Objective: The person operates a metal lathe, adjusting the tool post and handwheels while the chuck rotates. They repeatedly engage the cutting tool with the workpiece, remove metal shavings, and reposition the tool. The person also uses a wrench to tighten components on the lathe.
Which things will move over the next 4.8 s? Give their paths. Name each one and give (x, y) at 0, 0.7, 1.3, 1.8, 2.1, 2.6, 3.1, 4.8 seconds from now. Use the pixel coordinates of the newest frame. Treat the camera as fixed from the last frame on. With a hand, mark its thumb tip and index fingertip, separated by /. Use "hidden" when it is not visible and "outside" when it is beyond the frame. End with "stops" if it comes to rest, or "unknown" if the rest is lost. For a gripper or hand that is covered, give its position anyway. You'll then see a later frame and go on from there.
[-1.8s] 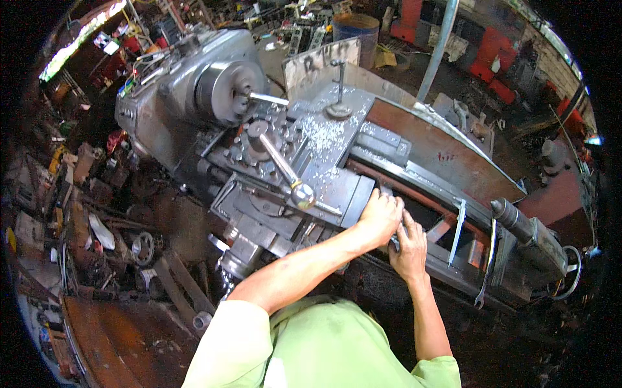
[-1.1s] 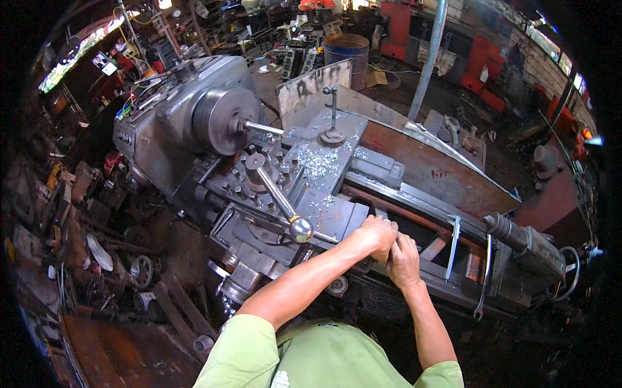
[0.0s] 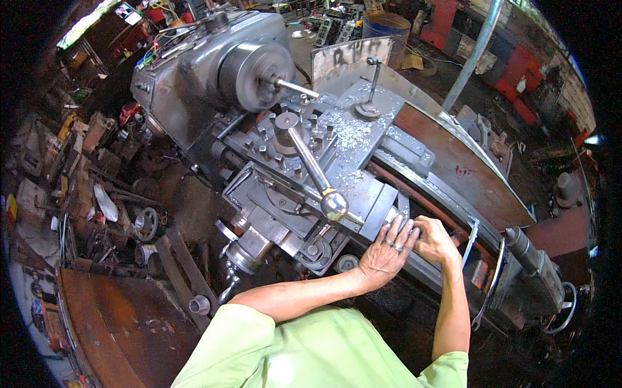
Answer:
left hand: (402, 252)/(413, 228) (404, 240)/(417, 217) (405, 232)/(414, 211) (396, 236)/(410, 211) (392, 240)/(408, 216) (392, 248)/(403, 222) (400, 242)/(414, 215) (404, 235)/(414, 213)
right hand: (415, 238)/(411, 229) (409, 242)/(413, 238) (408, 239)/(402, 236) (410, 236)/(415, 220) (407, 247)/(416, 229) (399, 238)/(414, 223) (398, 232)/(409, 227) (403, 229)/(400, 235)

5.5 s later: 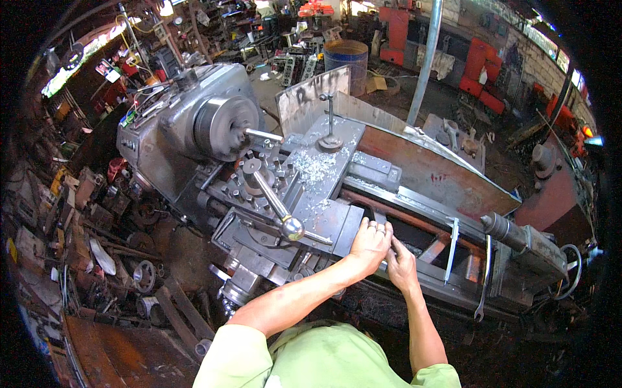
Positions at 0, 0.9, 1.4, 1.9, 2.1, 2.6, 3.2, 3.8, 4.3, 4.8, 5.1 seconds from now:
left hand: (379, 247)/(386, 222) (373, 263)/(380, 236) (378, 270)/(384, 236) (377, 264)/(383, 239) (379, 258)/(385, 234) (382, 249)/(386, 228) (380, 248)/(383, 230) (374, 260)/(382, 240) (378, 259)/(388, 228) (378, 261)/(384, 236) (380, 254)/(385, 231)
right hand: (387, 251)/(389, 235) (381, 257)/(385, 243) (387, 255)/(386, 245) (384, 251)/(385, 247) (386, 251)/(390, 251) (384, 249)/(388, 252) (387, 246)/(389, 238) (381, 253)/(388, 236) (379, 249)/(384, 247) stops

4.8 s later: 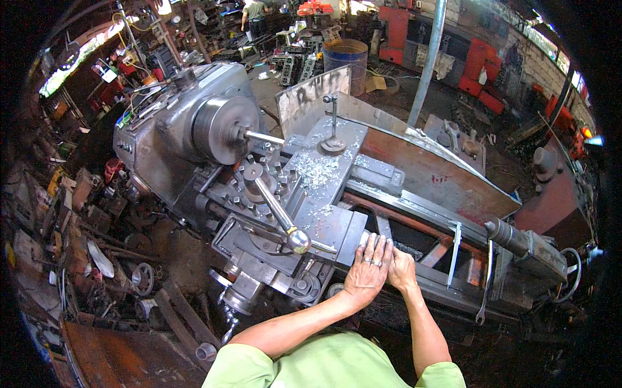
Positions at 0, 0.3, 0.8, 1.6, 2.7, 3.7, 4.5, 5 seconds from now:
left hand: (382, 267)/(387, 242) (384, 260)/(389, 236) (387, 251)/(389, 230) (379, 259)/(385, 241) (247, 313)/(228, 286) (232, 314)/(228, 306) (239, 325)/(239, 319) (199, 282)/(200, 276)
right hand: (387, 247)/(386, 250) (386, 246)/(385, 250) (391, 245)/(389, 245) (388, 264)/(390, 242) (384, 261)/(389, 253) (388, 269)/(394, 268) (390, 271)/(398, 249) (411, 262)/(416, 256)

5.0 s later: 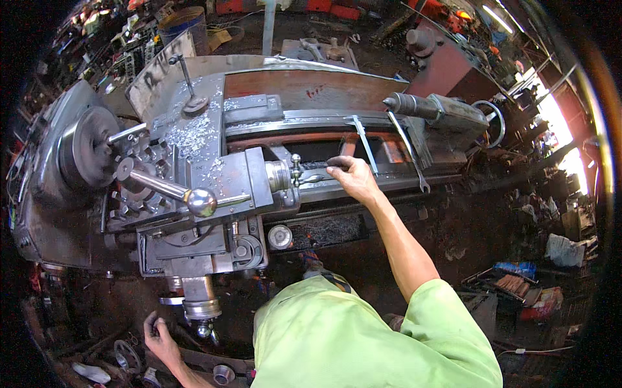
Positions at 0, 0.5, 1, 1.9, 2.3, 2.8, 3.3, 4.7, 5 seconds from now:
left hand: (159, 320)/(156, 314) (182, 315)/(178, 309) (231, 342)/(226, 339) (143, 238)/(139, 236) (149, 210)/(154, 203) (148, 210)/(151, 203) (129, 263)/(133, 256) (133, 270)/(134, 264) (134, 264)/(135, 257)
right hand: (329, 170)/(330, 163) (346, 175)/(345, 174) (322, 132)/(317, 130) (201, 181)/(207, 157) (211, 179)/(222, 159) (193, 184)/(202, 162) (317, 178)/(312, 144) (309, 189)/(300, 154) (314, 200)/(312, 181)

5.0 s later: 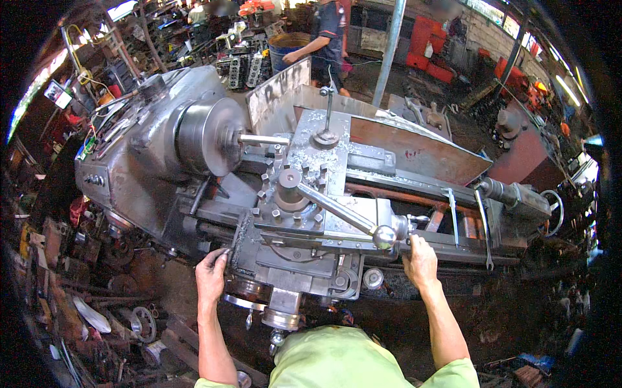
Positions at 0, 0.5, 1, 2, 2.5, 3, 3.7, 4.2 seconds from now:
left hand: (224, 256)/(226, 250) (228, 258)/(230, 252) (233, 261)/(230, 256) (251, 257)/(248, 245) (259, 340)/(263, 343) (296, 342)/(295, 338) (234, 332)/(230, 331) (258, 257)/(253, 249)
right hand: (407, 254)/(412, 238) (408, 236)/(411, 210) (407, 234)/(411, 209) (407, 235)/(411, 210) (402, 239)/(404, 215) (411, 246)/(415, 233) (411, 240)/(414, 218) (421, 238)/(423, 214)

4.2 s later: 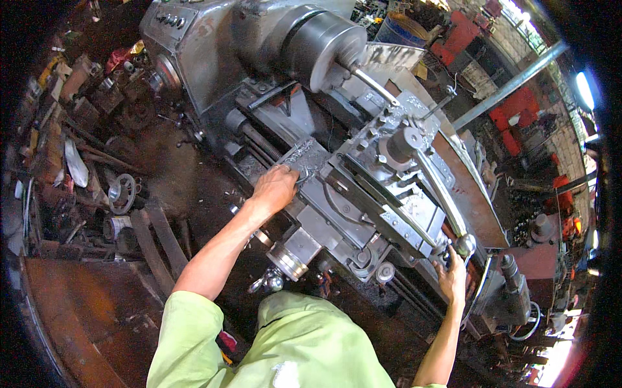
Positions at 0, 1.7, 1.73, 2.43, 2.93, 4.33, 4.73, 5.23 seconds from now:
small chrome compound-slide handwheel: (445, 254) (445, 262) (445, 262) (437, 238) (439, 243) hidden hidden hidden
left hand: (293, 188)/(293, 177) (336, 156)/(336, 150) (336, 156)/(336, 151) (324, 147)/(321, 141) (316, 149)/(321, 142) (336, 153)/(329, 143) (342, 150)/(342, 141) (308, 151)/(308, 142)
right hand: (438, 264)/(451, 245) (434, 274)/(450, 259) (434, 274)/(451, 259) (442, 219)/(439, 219) (443, 227)/(442, 225) (463, 202)/(469, 201) (437, 205)/(455, 209) (429, 203)/(451, 201)

